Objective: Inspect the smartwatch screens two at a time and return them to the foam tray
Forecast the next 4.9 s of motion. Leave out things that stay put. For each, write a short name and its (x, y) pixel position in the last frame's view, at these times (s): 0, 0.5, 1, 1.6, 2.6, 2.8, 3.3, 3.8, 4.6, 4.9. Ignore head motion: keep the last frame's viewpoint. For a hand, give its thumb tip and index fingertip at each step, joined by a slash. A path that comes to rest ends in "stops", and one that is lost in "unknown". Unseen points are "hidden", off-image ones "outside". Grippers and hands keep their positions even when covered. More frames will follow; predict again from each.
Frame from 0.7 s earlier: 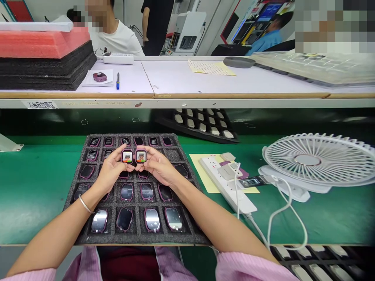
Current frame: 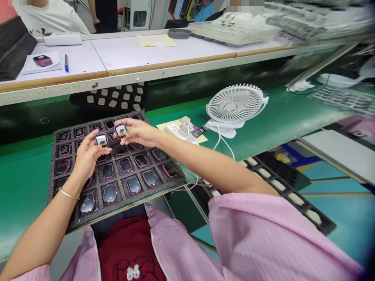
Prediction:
purple smartwatch: (101, 140) (96, 139) (94, 138) (90, 134) (73, 110) (86, 124) (93, 138) (97, 140) stops
purple smartwatch: (121, 130) (115, 132) (113, 170) (105, 126) (87, 98) (99, 116) (105, 131) (106, 132) (109, 137) (109, 136)
left hand: (104, 146)/(99, 130) (101, 145)/(95, 130) (98, 143)/(91, 129) (94, 141)/(88, 122) (84, 115)/(70, 94) (94, 130)/(84, 111) (98, 139)/(94, 129) (98, 140)/(96, 131) (93, 140)/(94, 133) (93, 140)/(96, 133)
right hand: (126, 137)/(116, 125) (121, 139)/(111, 125) (111, 183)/(109, 159) (112, 135)/(105, 119) (94, 110)/(85, 90) (105, 128)/(97, 109) (107, 134)/(102, 127) (107, 135)/(104, 129) (110, 134)/(106, 132) (111, 130)/(107, 131)

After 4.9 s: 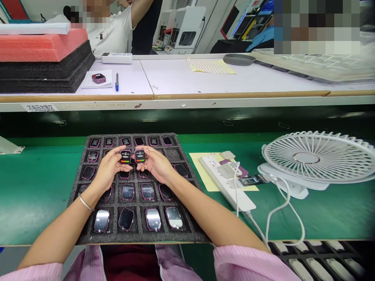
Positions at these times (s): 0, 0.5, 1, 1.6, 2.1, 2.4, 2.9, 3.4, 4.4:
purple smartwatch: (125, 157) (125, 158) (147, 147) (158, 154) stops
purple smartwatch: (140, 156) (141, 156) (165, 141) (172, 153) (175, 154) stops
purple smartwatch: (88, 172) (88, 172) (88, 172) (88, 171) (87, 171) (106, 152) (123, 159) stops
purple smartwatch: hidden hidden hidden (108, 174) (104, 173) (118, 163) (135, 159) (134, 161) (135, 163)
left hand: (122, 154)/(125, 147) (127, 157)/(127, 149) (150, 157)/(148, 143) (123, 155)/(119, 147) (91, 171)/(87, 168) (113, 157)/(111, 148) (129, 162)/(128, 152) stops
right hand: (142, 149)/(137, 148) (136, 157)/(137, 151) (162, 151)/(160, 133) (165, 159)/(160, 147) (103, 178)/(103, 171) (116, 165)/(116, 160) (138, 161)/(134, 150) (140, 164)/(132, 153) (140, 166)/(132, 154)

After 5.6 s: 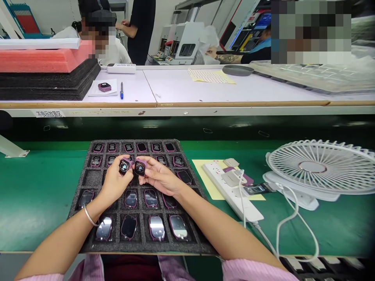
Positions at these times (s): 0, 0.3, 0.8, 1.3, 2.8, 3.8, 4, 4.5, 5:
purple smartwatch: (124, 166) (124, 166) (124, 166) (124, 166) (132, 166) stops
right hand: (145, 172)/(137, 159) (144, 172)/(137, 160) (145, 172)/(137, 159) (145, 172)/(137, 160) (144, 168)/(142, 159) (144, 166)/(142, 159) (145, 162)/(142, 159) (143, 169)/(142, 159) (144, 169)/(141, 159)

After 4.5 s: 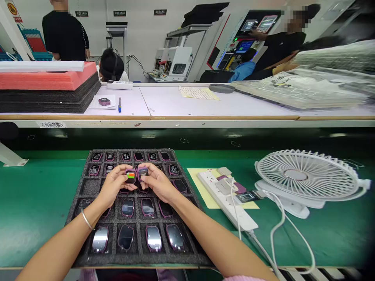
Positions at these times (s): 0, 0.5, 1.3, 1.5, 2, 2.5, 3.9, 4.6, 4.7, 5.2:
purple smartwatch: (131, 176) (130, 176) (130, 174) (130, 174) (126, 169) (121, 132) hidden (116, 138) (121, 140) (127, 138)
purple smartwatch: (143, 173) (142, 174) (142, 173) (142, 173) (142, 170) (147, 130) hidden (147, 142) (148, 142) (153, 139)
left hand: (130, 176)/(132, 168) (131, 176)/(130, 168) (133, 180)/(132, 166) (133, 180)/(132, 165) (127, 171)/(127, 158) (122, 138)/(123, 114) unknown
right hand: (140, 177)/(139, 168) (141, 177)/(138, 168) (140, 175)/(138, 168) (142, 179)/(138, 167) (146, 163)/(138, 161) (156, 118)/(144, 116) unknown

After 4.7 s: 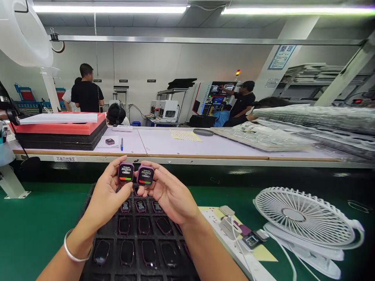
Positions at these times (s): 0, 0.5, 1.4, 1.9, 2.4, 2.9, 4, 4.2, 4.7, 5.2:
purple smartwatch: (125, 173) (130, 171) (132, 171) (132, 171) (132, 170) (130, 171) (135, 173) (134, 174) (133, 173) (132, 170)
left hand: (135, 181)/(127, 156) (134, 178)/(127, 154) (136, 180)/(131, 155) (139, 180)/(133, 157) (137, 179)/(133, 157) (136, 180)/(132, 158) (135, 176)/(136, 162) (133, 176)/(135, 162) (131, 177)/(134, 160) (134, 179)/(134, 157)
right hand: (153, 169)/(142, 163) (154, 167)/(145, 161) (152, 182)/(147, 163) (151, 182)/(145, 161) (149, 181)/(145, 161) (146, 181)/(142, 162) (145, 178)/(146, 165) (145, 181)/(146, 165) stops

